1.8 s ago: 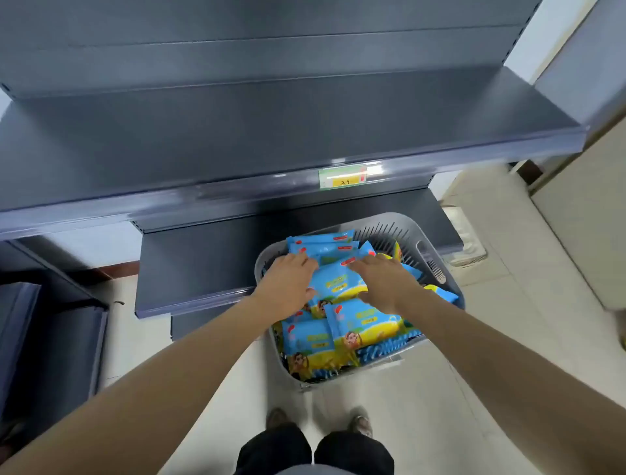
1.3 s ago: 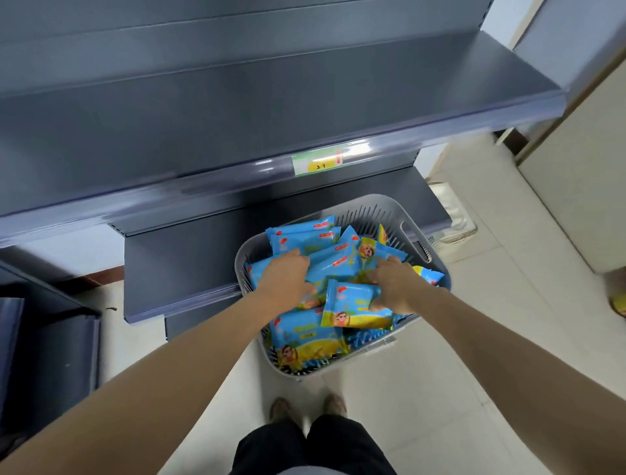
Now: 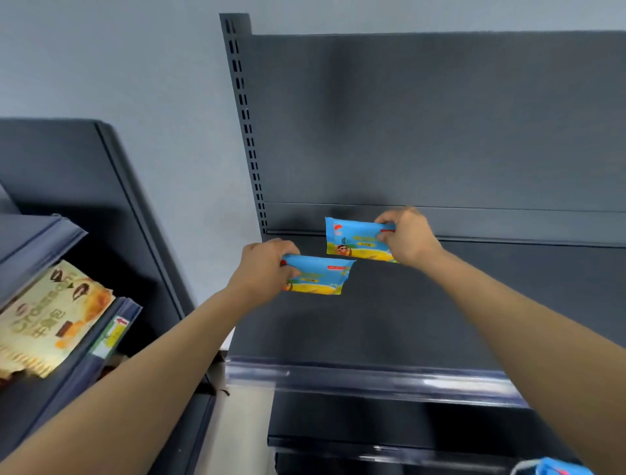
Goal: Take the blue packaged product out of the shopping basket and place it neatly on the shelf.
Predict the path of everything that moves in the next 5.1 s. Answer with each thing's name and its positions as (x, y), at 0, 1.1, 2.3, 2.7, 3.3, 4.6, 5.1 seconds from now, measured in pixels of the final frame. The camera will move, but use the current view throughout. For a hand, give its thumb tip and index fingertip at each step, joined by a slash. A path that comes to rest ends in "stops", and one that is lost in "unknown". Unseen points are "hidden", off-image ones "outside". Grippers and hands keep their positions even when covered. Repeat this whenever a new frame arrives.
blue and yellow wipes pack: (360, 240) (331, 211) hidden (324, 220) stops
blue and yellow wipes pack: (318, 275) (323, 232) (328, 246) stops
left hand: (294, 271)/(297, 264) (309, 226)/(304, 212) (361, 201)/(364, 153) (570, 308)/(604, 237) outside outside outside
right hand: (381, 231)/(375, 223) (359, 207)/(347, 202) (412, 198)/(427, 154) outside outside outside outside

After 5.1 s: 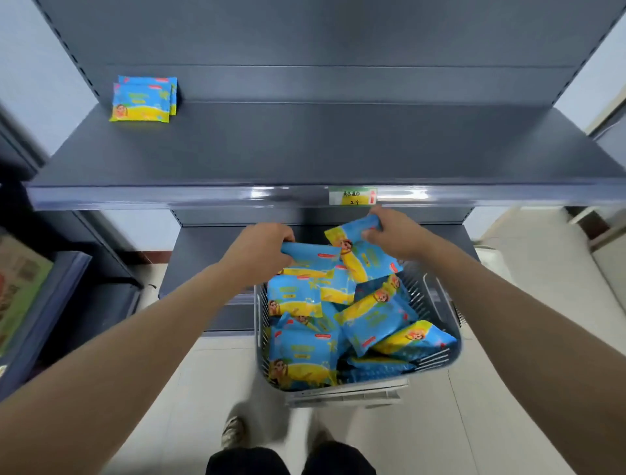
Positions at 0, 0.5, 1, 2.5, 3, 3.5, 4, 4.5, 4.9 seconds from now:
blue and yellow wipes pack: (363, 249) (221, 131) (146, 104) (142, 98) stops
blue and yellow wipes pack: (311, 260) (176, 163) (110, 135) (151, 124) (123, 121) stops
left hand: (289, 256)/(291, 248) (140, 163)/(137, 153) (71, 127)/(70, 119) (129, 108)/(123, 81) (91, 72)/(79, 34) (108, 79)/(92, 18) (292, 243)/(299, 210) (289, 282)/(301, 258) (289, 283)/(295, 268)
right hand: (361, 229)/(365, 222) (226, 135)/(236, 116) (152, 100)/(151, 92) (126, 63)/(139, 56) (118, 71)/(128, 33) (165, 105)/(173, 34) (337, 234)/(353, 189) (341, 282)/(346, 252) (340, 282)/(345, 255)

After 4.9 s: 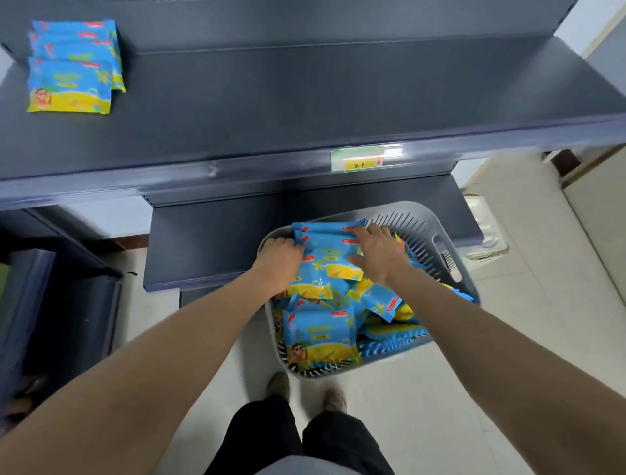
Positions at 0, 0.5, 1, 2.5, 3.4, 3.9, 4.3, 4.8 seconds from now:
blue and yellow wipes pack: (328, 233) (328, 177) (156, 78) (73, 69) stops
blue and yellow wipes pack: (309, 277) (312, 236) (148, 148) (93, 97) (58, 95) stops
blue and yellow wipes pack: (378, 297) (378, 297) (378, 297) (378, 297) (378, 297) (378, 297) (378, 297) (373, 281)
left hand: (294, 262)/(298, 245) (289, 236)/(288, 222) (116, 154)/(110, 143) (58, 95)/(34, 50) (103, 47)/outside (330, 250)/(322, 204) (317, 320)/(318, 288) (310, 338)/(312, 303)
right hand: (350, 255)/(351, 225) (357, 169)/(359, 155) (183, 63)/(180, 49) (104, 51)/(101, 25) (162, 38)/outside (384, 209)/(375, 167) (388, 284)/(386, 247) (393, 288)/(400, 254)

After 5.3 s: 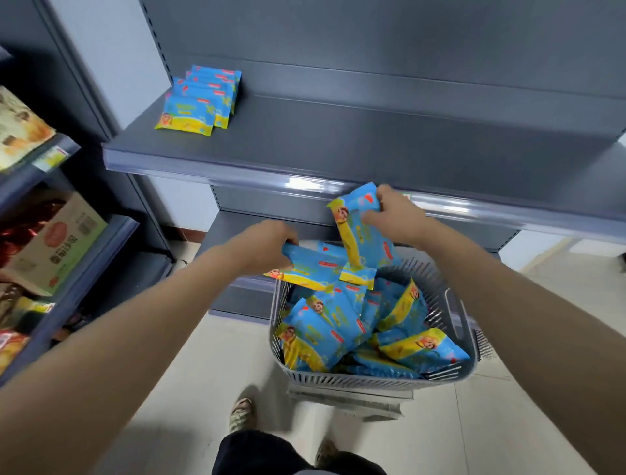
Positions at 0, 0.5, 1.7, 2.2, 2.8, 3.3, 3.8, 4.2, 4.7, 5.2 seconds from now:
blue and yellow wipes pack: (362, 227) (233, 132) (203, 107) (194, 106) stops
blue and yellow wipes pack: (308, 268) (162, 151) (166, 113) (184, 120) stops
blue and yellow wipes pack: (347, 264) (347, 264) (347, 264) (347, 264) (347, 264) (347, 264) (347, 264) (339, 272) (322, 182) (256, 75)
blue and yellow wipes pack: hidden hidden hidden hidden (338, 312) (338, 312) (338, 312) (338, 309) (314, 257) (221, 113)
left hand: (285, 260)/(290, 255) (152, 158)/(156, 148) (156, 117)/(160, 106) (178, 120)/(173, 93) (168, 80)/(162, 37) (293, 189)/(309, 149) (324, 286)/(331, 268) (307, 328)/(317, 303) (295, 249)/(298, 236) (201, 110)/(196, 101)
right hand: (363, 214)/(370, 209) (231, 139)/(237, 132) (197, 102)/(199, 90) (204, 73)/(205, 68) (200, 75)/(205, 35) (343, 173)/(355, 139) (365, 269)/(369, 245) (354, 268)/(362, 266) (333, 180)/(336, 178) (264, 71)/(264, 58)

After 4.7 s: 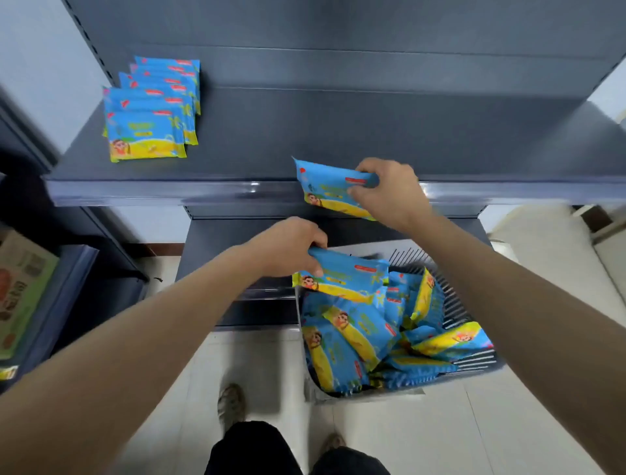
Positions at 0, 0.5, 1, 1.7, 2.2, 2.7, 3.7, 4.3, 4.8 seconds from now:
blue and yellow wipes pack: (335, 189) (242, 74) (255, 78) (250, 78) (246, 65) stops
blue and yellow wipes pack: (341, 274) (205, 124) (233, 108) (246, 85) (239, 81) (235, 86) stops
left hand: (322, 271)/(321, 255) (177, 122)/(167, 111) (207, 97)/(204, 87) (224, 74)/(216, 58) (218, 71)/(207, 37) (176, 11)/outside (302, 135)/(302, 73) (361, 296)/(371, 272) (344, 321)/(365, 288)
right hand: (354, 188)/(355, 185) (246, 63)/(244, 48) (260, 55)/(254, 47) (268, 56)/(266, 59) (248, 33)/(250, 26) outside (364, 140)/(393, 91) (406, 282)/(402, 257) (389, 294)/(383, 272)

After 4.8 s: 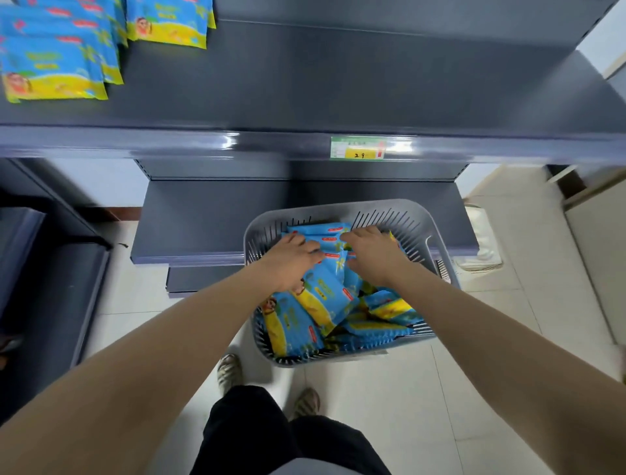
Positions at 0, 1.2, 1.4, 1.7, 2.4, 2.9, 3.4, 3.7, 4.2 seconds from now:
blue and yellow wipes pack: (209, 14) (209, 14) (209, 14) (209, 14) (209, 14) outside stops
blue and yellow wipes pack: (328, 241) (197, 48) (156, 24) (158, 22) outside outside stops
blue and yellow wipes pack: (323, 294) (169, 114) (106, 71) (129, 65) (168, 25) (172, 29) stops
left hand: (299, 285)/(323, 251) (143, 116)/(135, 99) (82, 72)/(75, 56) (103, 58)/(98, 48) (150, 16)/outside (145, 20)/outside outside outside (221, 132)/(234, 19)
right hand: (348, 257)/(344, 234) (244, 53)/(234, 35) (198, 21)/(186, 3) (189, 15)/outside outside outside outside outside (328, 101)/(369, 22)

